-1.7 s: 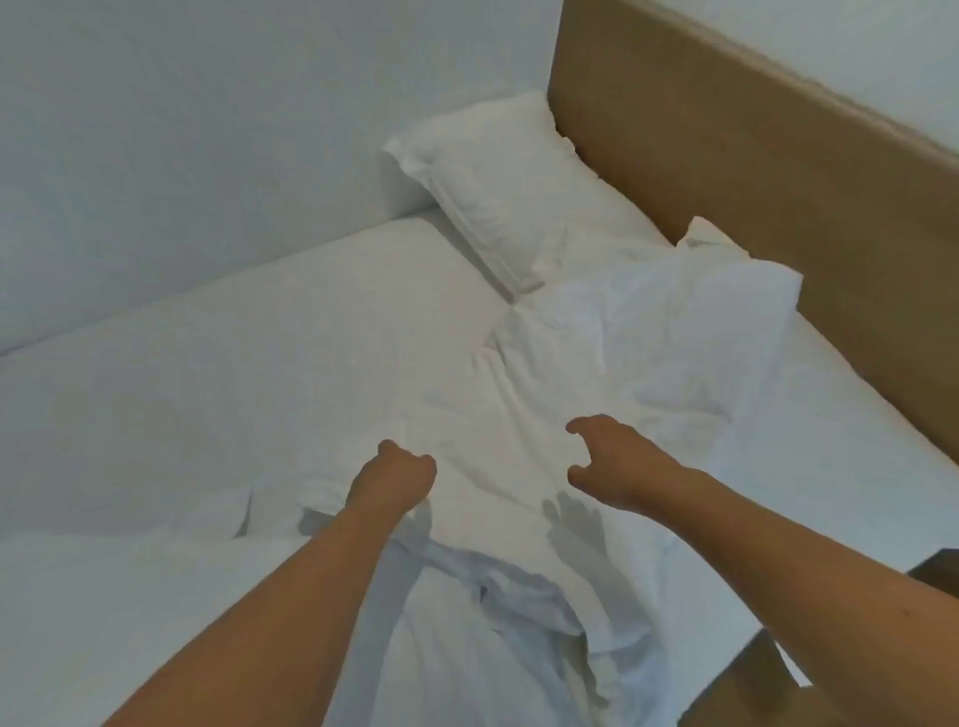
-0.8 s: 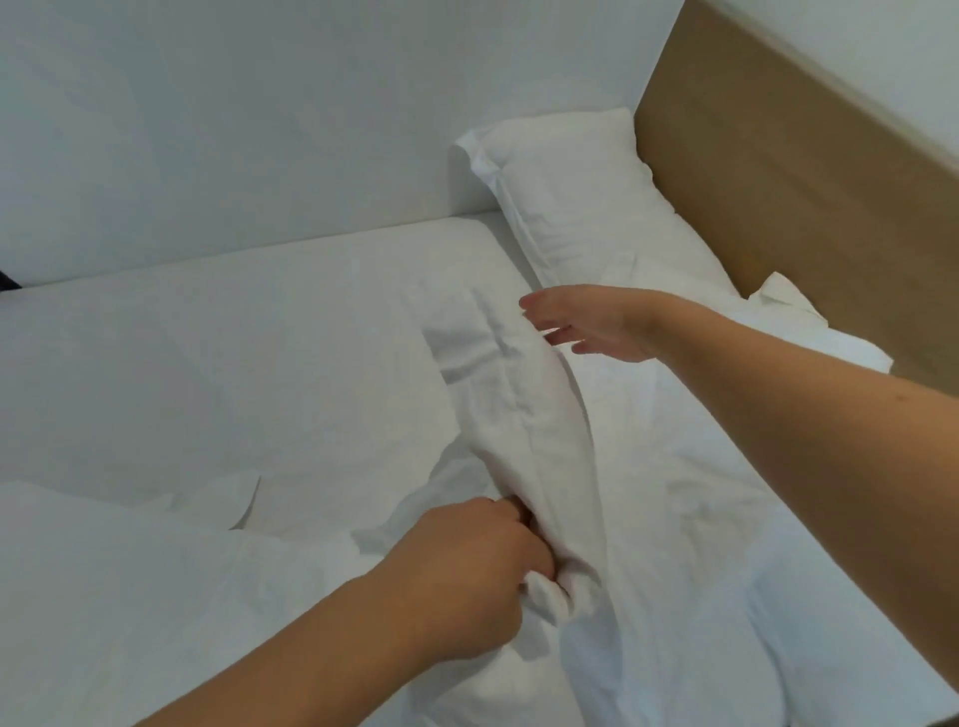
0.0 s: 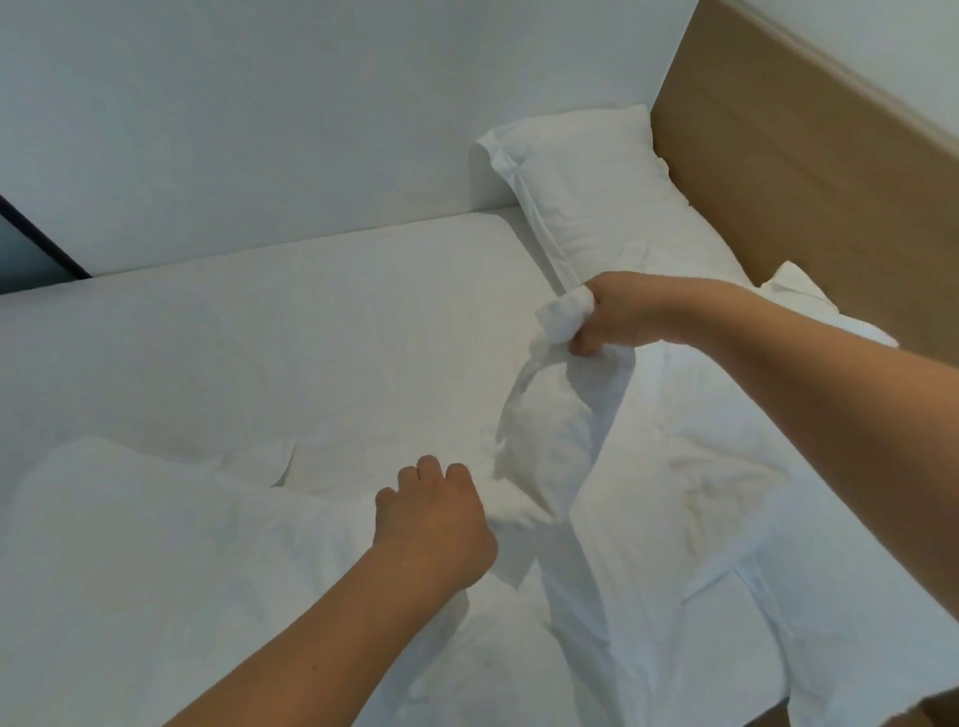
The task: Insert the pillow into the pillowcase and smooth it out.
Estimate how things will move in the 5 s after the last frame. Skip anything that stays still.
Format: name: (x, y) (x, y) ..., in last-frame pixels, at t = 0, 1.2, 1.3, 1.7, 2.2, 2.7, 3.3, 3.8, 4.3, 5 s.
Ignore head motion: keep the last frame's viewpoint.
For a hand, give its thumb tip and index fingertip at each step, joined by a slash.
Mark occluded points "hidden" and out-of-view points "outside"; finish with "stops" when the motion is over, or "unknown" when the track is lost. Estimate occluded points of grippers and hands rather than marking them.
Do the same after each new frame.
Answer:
white duvet: (539, 540) outside outside (648, 133) (577, 241) (552, 263) (552, 269) (530, 253) (537, 275) (592, 250)

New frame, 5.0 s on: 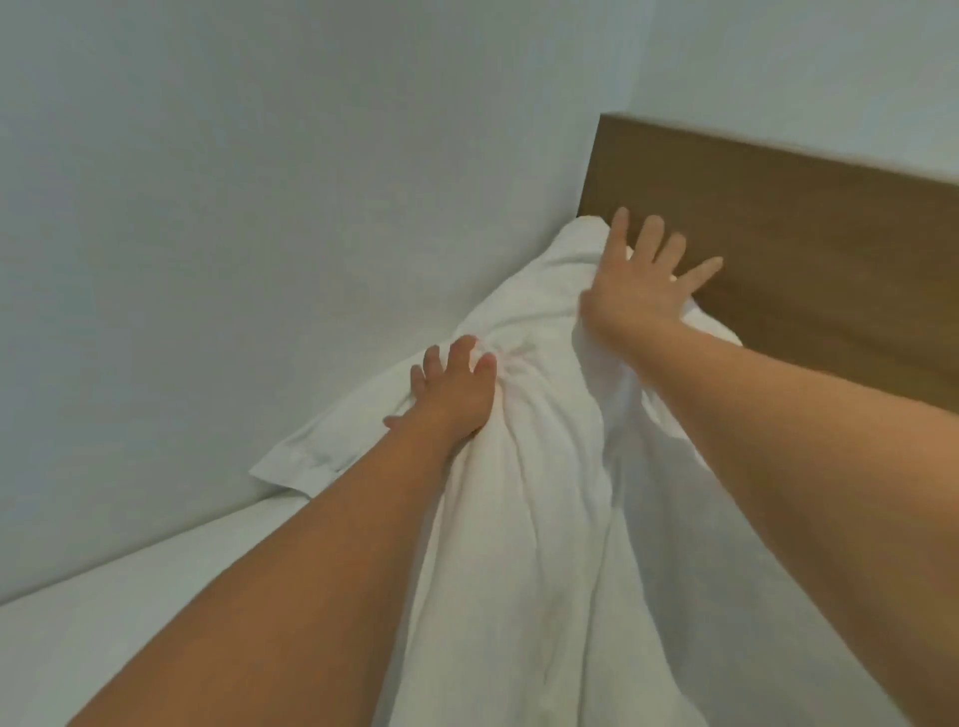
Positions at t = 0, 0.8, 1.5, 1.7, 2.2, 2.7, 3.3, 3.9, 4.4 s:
white duvet: (524, 555) (498, 592) (536, 614) (553, 664) outside outside hidden hidden hidden
left hand: (492, 352)/(481, 351) (374, 482)/(362, 500) (522, 532)/(506, 491) (516, 531)/(497, 488) outside outside unknown
right hand: (589, 285)/(621, 220) (547, 421)/(560, 384) (536, 411)/(553, 374) (565, 460)/(576, 402) (825, 665)/(793, 621) outside unknown

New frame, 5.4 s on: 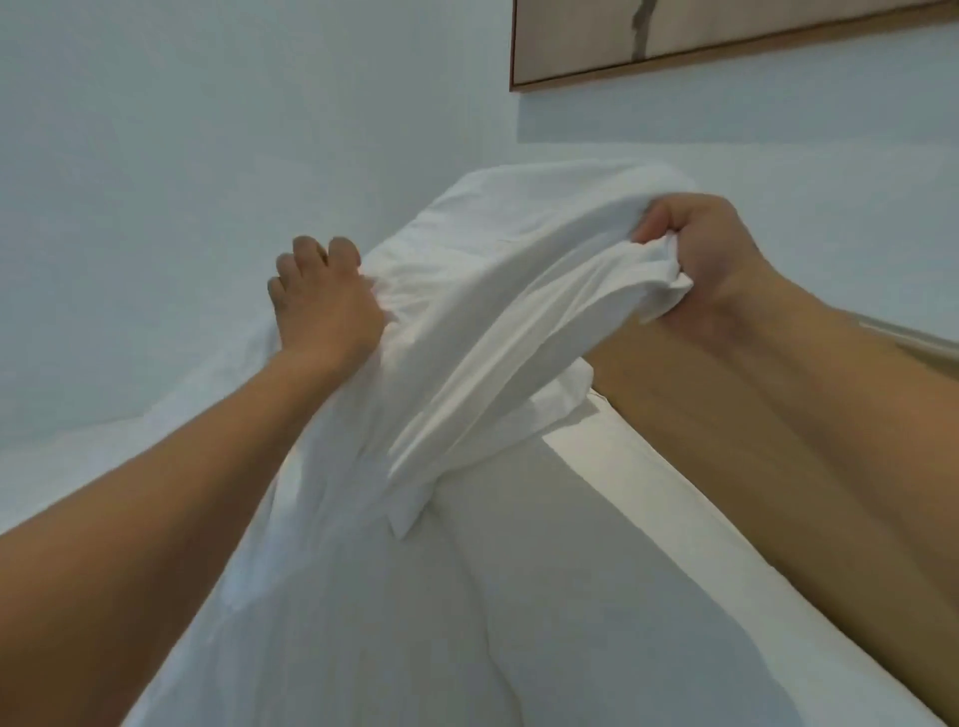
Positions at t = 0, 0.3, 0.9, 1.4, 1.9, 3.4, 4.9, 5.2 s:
white duvet: (390, 390) (273, 594) outside (305, 586) (346, 703) (596, 521) (430, 430) (445, 380)
left hand: (369, 280)/(347, 265) (467, 496)/(458, 419) (475, 577)/(481, 568) outside/(2, 379) (357, 634)/(318, 550) (561, 287)/(573, 293) (438, 386)/(431, 397) (406, 287)/(412, 300)
right hand: (629, 252)/(647, 232) (877, 208)/(923, 201) (672, 668)/(668, 458) (758, 54)/(736, 64) (755, 367)/(707, 349) (694, 278)/(690, 279) (494, 343)/(512, 347) (480, 306)/(481, 307)

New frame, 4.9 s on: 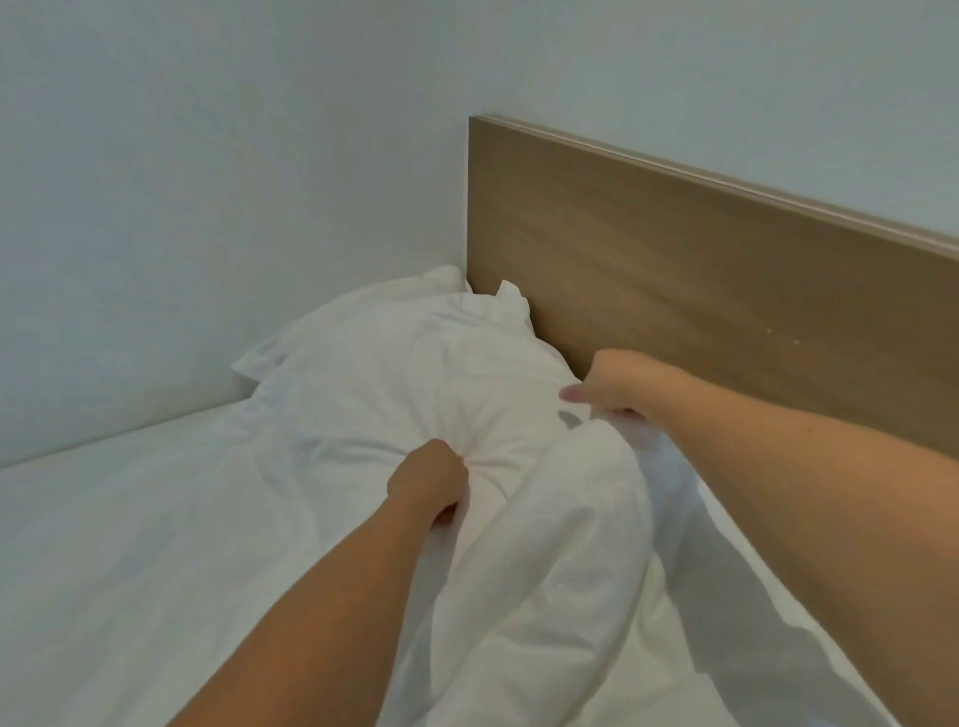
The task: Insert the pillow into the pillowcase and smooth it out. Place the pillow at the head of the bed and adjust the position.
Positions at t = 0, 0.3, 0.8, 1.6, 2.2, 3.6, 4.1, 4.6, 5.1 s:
white duvet: (450, 555) (474, 460) (427, 470) (429, 486) outside outside outside outside hidden
left hand: (458, 458)/(444, 470) (392, 278)/(404, 303) (334, 275)/(336, 269) (461, 408)/(453, 379) (401, 506)/(392, 471) unknown
right hand: (563, 388)/(592, 391) (528, 310)/(529, 309) (487, 390)/(514, 359) (495, 414)/(513, 387) (519, 571)/(519, 495) unknown

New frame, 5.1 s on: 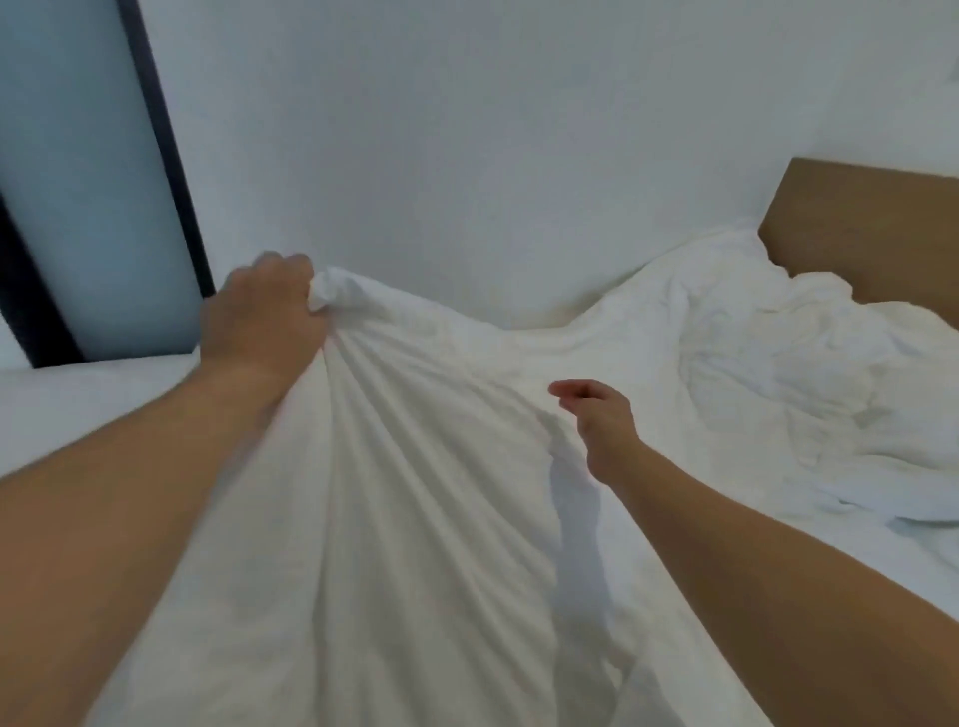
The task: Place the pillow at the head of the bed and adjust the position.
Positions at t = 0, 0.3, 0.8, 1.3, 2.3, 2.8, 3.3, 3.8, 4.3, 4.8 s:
white duvet: (509, 510) (493, 482) (487, 456) (487, 428) (473, 463) (347, 495) (294, 480) (295, 438) (301, 451) (297, 452)
left hand: (317, 295)/(306, 289) (328, 397)/(322, 367) (440, 387)/(401, 365) (431, 336)/(428, 323) (408, 387)/(387, 373) (248, 465)/(196, 449) (199, 409)/(179, 404) (198, 424)/(180, 424) stops
right hand: (571, 417)/(553, 394) (501, 421)/(519, 394) (493, 439)/(494, 415) (493, 440)/(496, 423) (501, 444)/(501, 424) (299, 385)/(327, 420) (266, 420)/(290, 406) (279, 422)/(292, 400) stops

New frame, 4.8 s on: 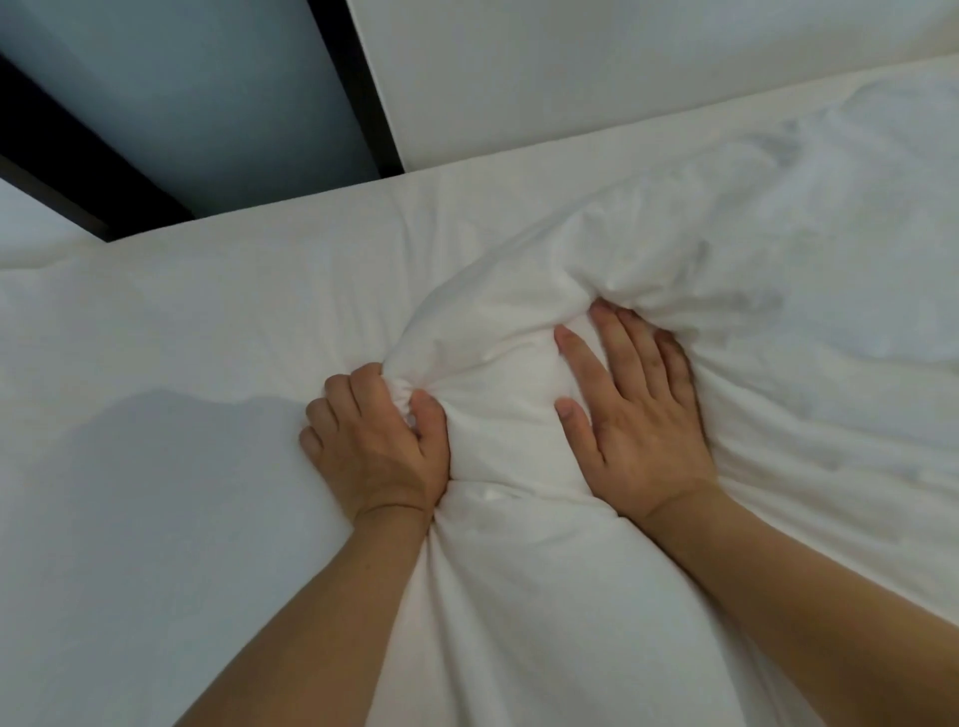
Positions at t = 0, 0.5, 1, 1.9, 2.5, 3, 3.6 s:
white duvet: (629, 480) (665, 527) (593, 430) (554, 416) (526, 465) (489, 618) (424, 430)
left hand: (412, 395)/(375, 386) (413, 392)/(389, 391) (332, 191)/(325, 176) (364, 241)/(346, 244) (401, 403)/(410, 346) (172, 286)/(204, 289) (231, 363)/(219, 323)
right hand: (567, 394)/(570, 328) (502, 447)/(575, 359) (502, 267)/(513, 284) (429, 374)/(438, 376) (522, 387)/(530, 385) (558, 339)/(552, 340) (437, 353)/(459, 340)

